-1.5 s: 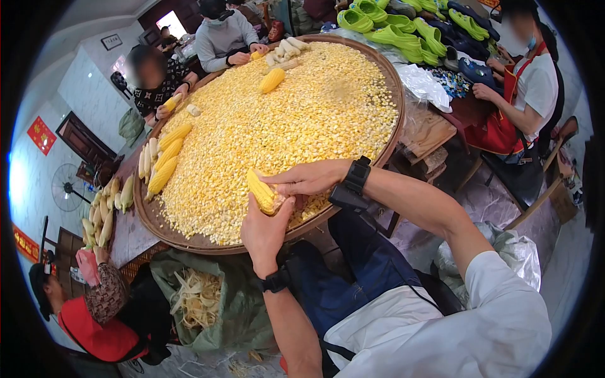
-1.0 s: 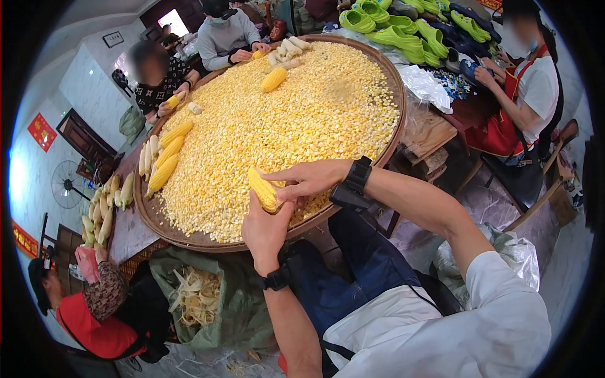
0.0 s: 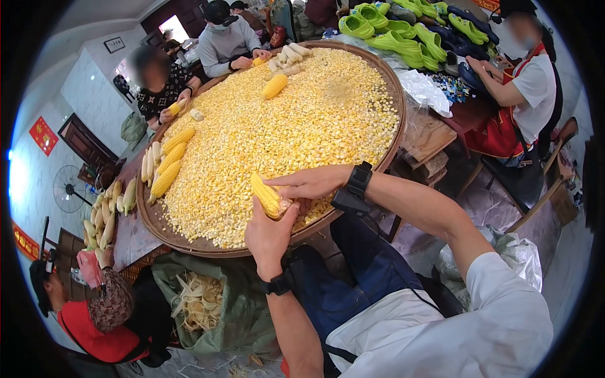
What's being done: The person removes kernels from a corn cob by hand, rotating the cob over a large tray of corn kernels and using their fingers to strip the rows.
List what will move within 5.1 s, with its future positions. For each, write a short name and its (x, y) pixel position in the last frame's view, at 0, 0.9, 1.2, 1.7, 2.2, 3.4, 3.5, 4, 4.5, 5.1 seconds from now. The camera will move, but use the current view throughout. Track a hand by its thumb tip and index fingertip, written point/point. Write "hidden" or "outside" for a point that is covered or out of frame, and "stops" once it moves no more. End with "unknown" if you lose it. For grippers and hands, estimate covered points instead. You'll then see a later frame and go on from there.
yellow corn cob: (268, 197) (269, 197) (268, 196) (281, 186) (275, 193) (300, 193) stops
left hand: (295, 208)/(254, 197) (296, 209)/(255, 196) (296, 208)/(255, 196) (285, 216)/(265, 187) (271, 203)/(260, 194) (290, 213)/(273, 189) (289, 213)/(272, 189) (289, 212)/(272, 191) (289, 215)/(267, 196) (288, 212)/(272, 200)
right hand: (278, 194)/(262, 181) (281, 197)/(263, 182) (276, 193)/(263, 181) (276, 199)/(262, 176) (296, 206)/(263, 178) (319, 205)/(292, 178) stops

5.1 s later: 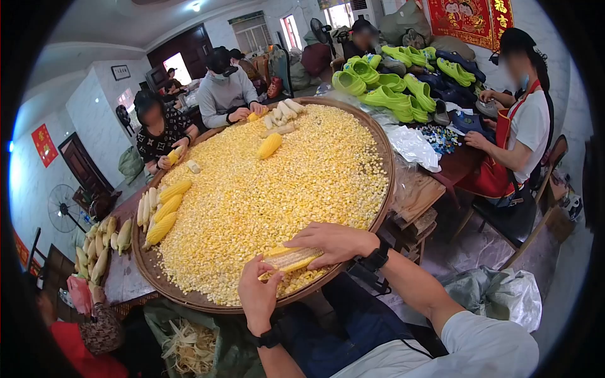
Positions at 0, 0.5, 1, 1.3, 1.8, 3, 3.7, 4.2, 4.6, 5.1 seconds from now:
left hand: (280, 274)/(265, 264) (281, 275)/(265, 256) (282, 276)/(266, 264) (282, 276)/(266, 264) (281, 275)/(267, 251) (279, 274)/(268, 256) (281, 275)/(269, 252) (280, 276)/(271, 259) (281, 275)/(272, 252) (280, 277)/(271, 259)

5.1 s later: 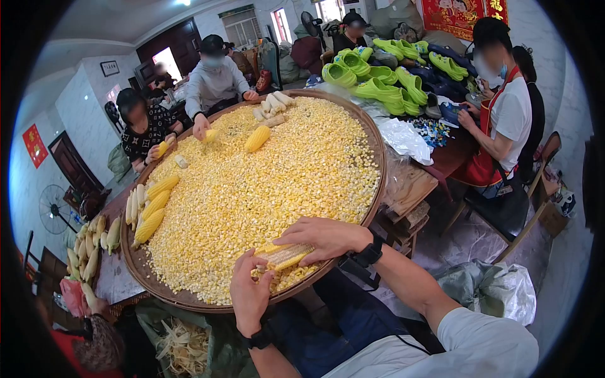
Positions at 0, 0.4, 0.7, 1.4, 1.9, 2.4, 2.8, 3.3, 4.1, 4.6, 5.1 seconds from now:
left hand: (271, 274)/(261, 256) (272, 274)/(262, 250) (272, 275)/(263, 252) (272, 274)/(266, 261) (271, 274)/(266, 262) (275, 273)/(268, 262) (277, 276)/(269, 267) (275, 272)/(262, 248) (271, 272)/(267, 256) (268, 275)/(269, 260) (272, 273)/(266, 251)

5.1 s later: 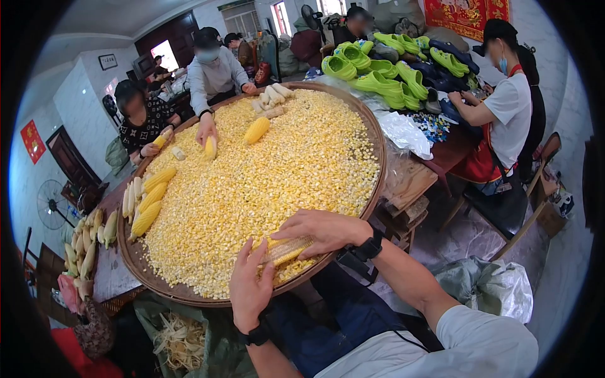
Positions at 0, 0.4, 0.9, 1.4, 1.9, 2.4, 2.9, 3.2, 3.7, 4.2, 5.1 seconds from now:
left hand: (269, 266)/(263, 244) (263, 266)/(265, 249) (264, 267)/(262, 250) (265, 269)/(265, 247) (266, 270)/(267, 244) (272, 265)/(267, 253) (272, 264)/(269, 256) (279, 265)/(267, 245) (273, 264)/(266, 247) (272, 258)/(268, 245) (272, 262)/(268, 252)

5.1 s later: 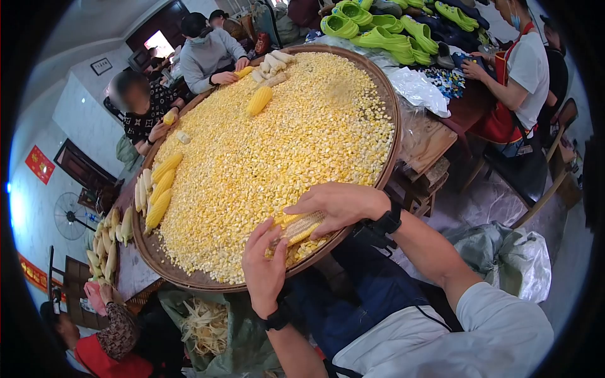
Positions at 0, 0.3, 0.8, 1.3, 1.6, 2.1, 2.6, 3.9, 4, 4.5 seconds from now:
left hand: (284, 241)/(279, 230) (284, 242)/(281, 232) (283, 240)/(279, 223) (284, 244)/(278, 224) (286, 241)/(282, 221) (292, 239)/(281, 215) (290, 242)/(284, 223) (289, 244)/(282, 213) (289, 242)/(284, 212) (286, 246)/(289, 222)

